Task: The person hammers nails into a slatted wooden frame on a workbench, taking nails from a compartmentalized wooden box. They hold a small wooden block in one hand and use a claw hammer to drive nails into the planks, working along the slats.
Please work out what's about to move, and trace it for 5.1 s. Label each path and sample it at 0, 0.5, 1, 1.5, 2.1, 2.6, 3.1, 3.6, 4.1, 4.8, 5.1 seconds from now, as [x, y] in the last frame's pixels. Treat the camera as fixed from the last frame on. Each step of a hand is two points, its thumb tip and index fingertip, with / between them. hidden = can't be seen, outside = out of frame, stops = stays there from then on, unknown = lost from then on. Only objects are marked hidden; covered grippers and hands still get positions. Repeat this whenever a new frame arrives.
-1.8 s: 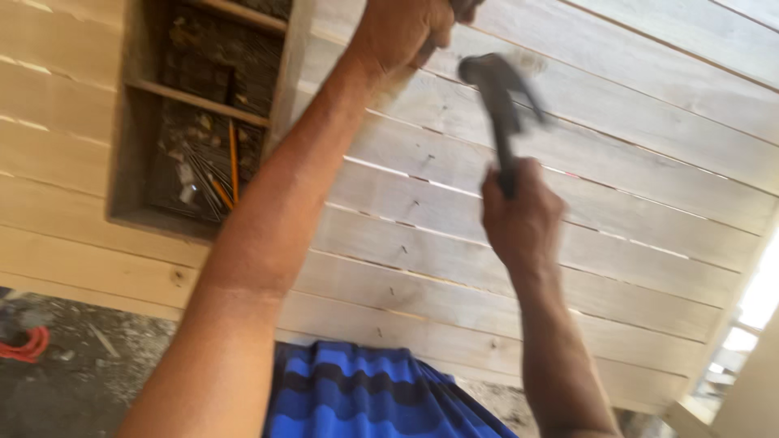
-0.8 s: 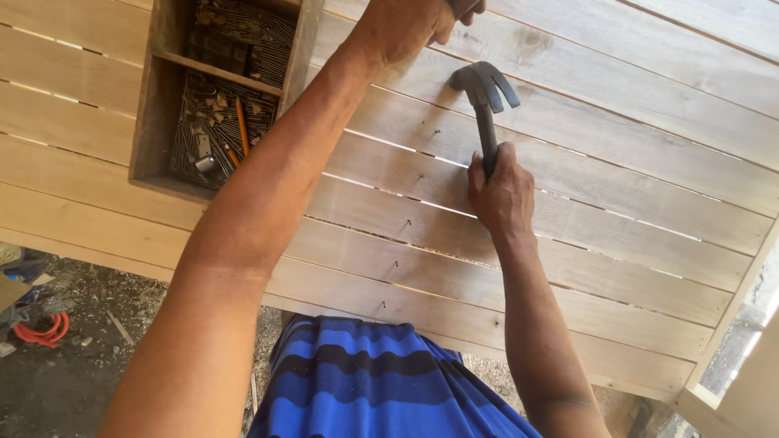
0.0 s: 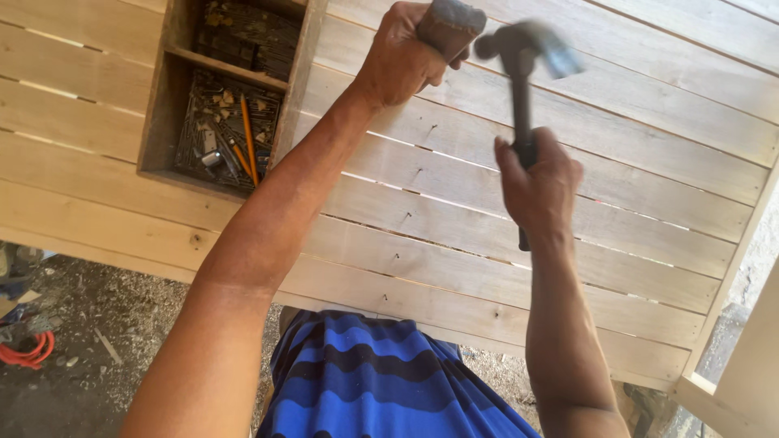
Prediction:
black claw hammer: [521, 103] [514, 94] [524, 185] [487, 158] [460, 163] [470, 121] [459, 132] [440, 142] [440, 142] [466, 137] [480, 206]
reddish-brown wooden block: [446, 33] [430, 37] [431, 55] [428, 48] [409, 64] [376, 104] [371, 114] [367, 119] [368, 122] [371, 111] [388, 113]
left hand: [434, 72]/[461, 50] [427, 78]/[451, 49] [423, 90]/[449, 69] [424, 89]/[447, 66] [417, 94]/[440, 69] [416, 110]/[389, 60] [409, 124]/[376, 82] [396, 125]/[378, 89] [399, 128]/[376, 93] [398, 128]/[387, 85] [386, 118]/[378, 112]
right hand: [505, 139]/[521, 159] [511, 119]/[535, 145] [495, 194]/[499, 197] [482, 184]/[489, 191] [453, 191]/[469, 197] [451, 145]/[450, 162] [433, 161]/[448, 169] [424, 168]/[440, 167] [426, 170]/[440, 167] [448, 162]/[454, 166] [466, 232]/[475, 236]

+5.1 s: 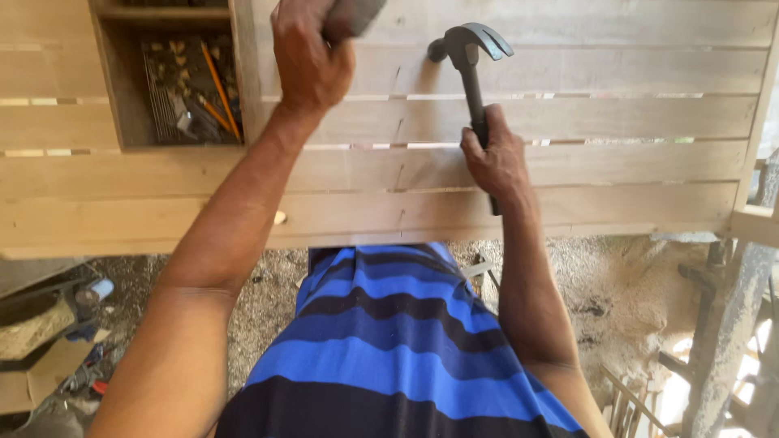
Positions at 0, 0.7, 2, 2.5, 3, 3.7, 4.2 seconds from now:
black claw hammer: [472, 94] [473, 121] [555, 257] [541, 267] [504, 256] [466, 201] [579, 182]
reddish-brown wooden block: [347, 18] [379, 168] [386, 154] [387, 160] [377, 159] [363, 102] [401, 107]
left hand: [347, 26]/[337, 21] [377, 190]/[399, 183] [383, 186]/[400, 175] [383, 188]/[406, 169] [376, 194]/[395, 170] [373, 140]/[385, 122] [393, 139]/[413, 128]
right hand: [465, 126]/[477, 128] [462, 152]/[475, 159] [504, 296]/[520, 309] [494, 289]/[503, 294] [463, 267]/[475, 271] [458, 231]/[475, 237] [518, 222]/[540, 237]

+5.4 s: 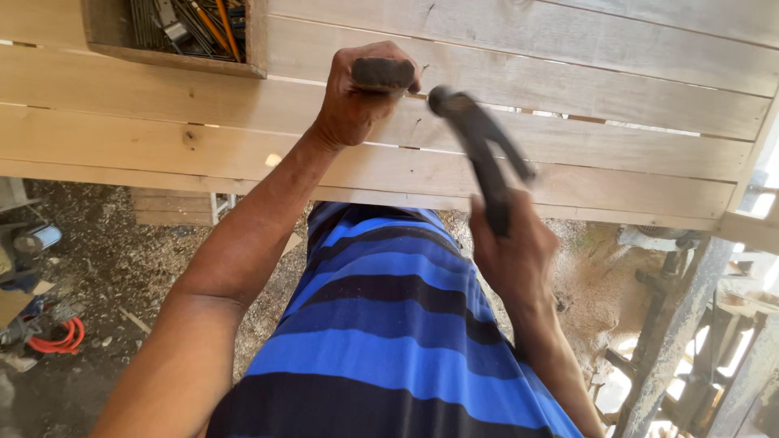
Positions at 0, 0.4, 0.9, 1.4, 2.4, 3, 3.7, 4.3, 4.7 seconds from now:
black claw hammer: [487, 170] [456, 157] [452, 160] [464, 140] [584, 18] outside [726, 33] [634, 104] [611, 44]
reddish-brown wooden block: [381, 79] [378, 70] [383, 69] [375, 21] outside outside outside outside outside
left hand: [394, 95]/[410, 86] [383, 99]/[405, 79] [383, 99]/[406, 81] [385, 59]/[402, 38] outside outside outside outside outside
right hand: [481, 208]/[505, 197] [459, 192]/[474, 197] [456, 196]/[470, 200] [457, 180]/[474, 186] [541, 82]/[562, 107] outside [587, 45]/[592, 73] [536, 92]/[538, 111] [527, 86]/[536, 103]

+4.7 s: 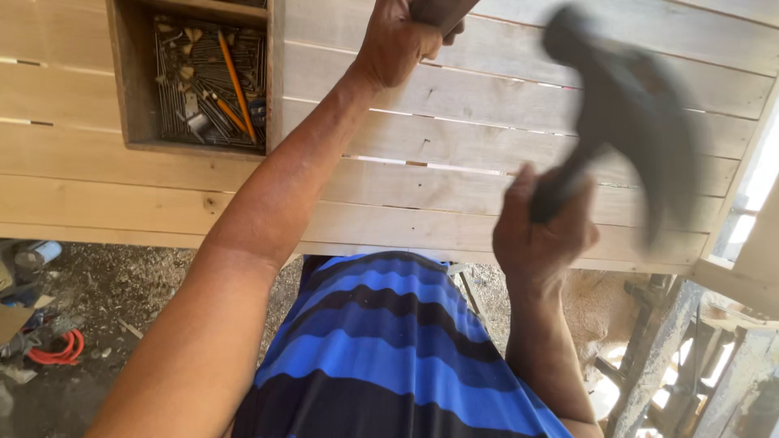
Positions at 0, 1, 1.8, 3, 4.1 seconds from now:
black claw hammer: [590, 146] [476, 138] [608, 134] [565, 233] [464, 164]
reddish-brown wooden block: [439, 16] [436, 61] [437, 61] [444, 53] [427, 65]
left hand: [431, 45]/[451, 26] [429, 99]/[459, 75] [421, 100]/[443, 89] [425, 98]/[443, 86] [424, 99]/[441, 71]
right hand: [517, 173]/[525, 187] [462, 173]/[475, 183] [552, 176]/[570, 195] [497, 210]/[508, 209] [460, 191]/[477, 194]

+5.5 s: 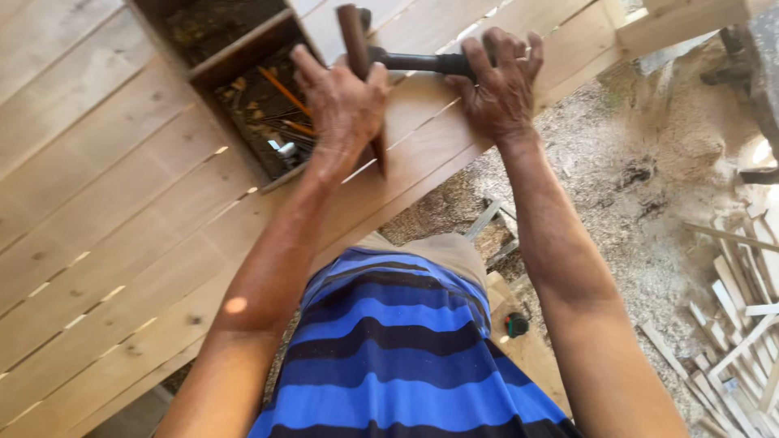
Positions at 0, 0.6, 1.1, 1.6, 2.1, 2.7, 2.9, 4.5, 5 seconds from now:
black claw hammer: [426, 62] [407, 60] [418, 76] [414, 66] [414, 57] stops
reddish-brown wooden block: [364, 88] [376, 81] [362, 61] [367, 68] [270, 102] [277, 133] [231, 164] [148, 208] [148, 208]
compartmentalized wooden nail box: [231, 43] [242, 52] [204, 21] [238, 54] [230, 45] [233, 49] [218, 70] hidden [206, 162]
left hand: [378, 69]/[360, 80] [352, 71]/[331, 75] [377, 79]/[349, 75] [370, 63]/[343, 76] [267, 81]/[261, 87] [347, 69]/[263, 29] [297, 141]/[257, 73] unknown
right hand: [443, 73]/[463, 47] [434, 75]/[462, 40] [451, 93]/[476, 55] [459, 85]/[467, 50] [431, 81]/[443, 33] [403, 71]/[410, 39] [404, 69]/[411, 40] [435, 71]/[442, 40] [437, 69]/[443, 42]

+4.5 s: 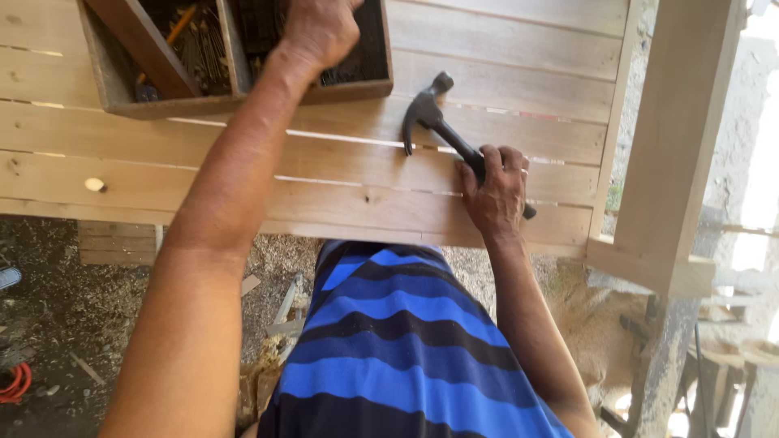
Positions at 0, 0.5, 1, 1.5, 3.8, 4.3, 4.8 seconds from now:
black claw hammer: [453, 139] [453, 137] [456, 140] [483, 183] [457, 125] [455, 126] [462, 124]
right hand: [460, 163]/[480, 147] [462, 163]/[480, 149] [460, 165]/[479, 164] [472, 216]/[486, 216] [458, 158]/[470, 157] [458, 158]/[468, 152] [458, 164]/[469, 168]

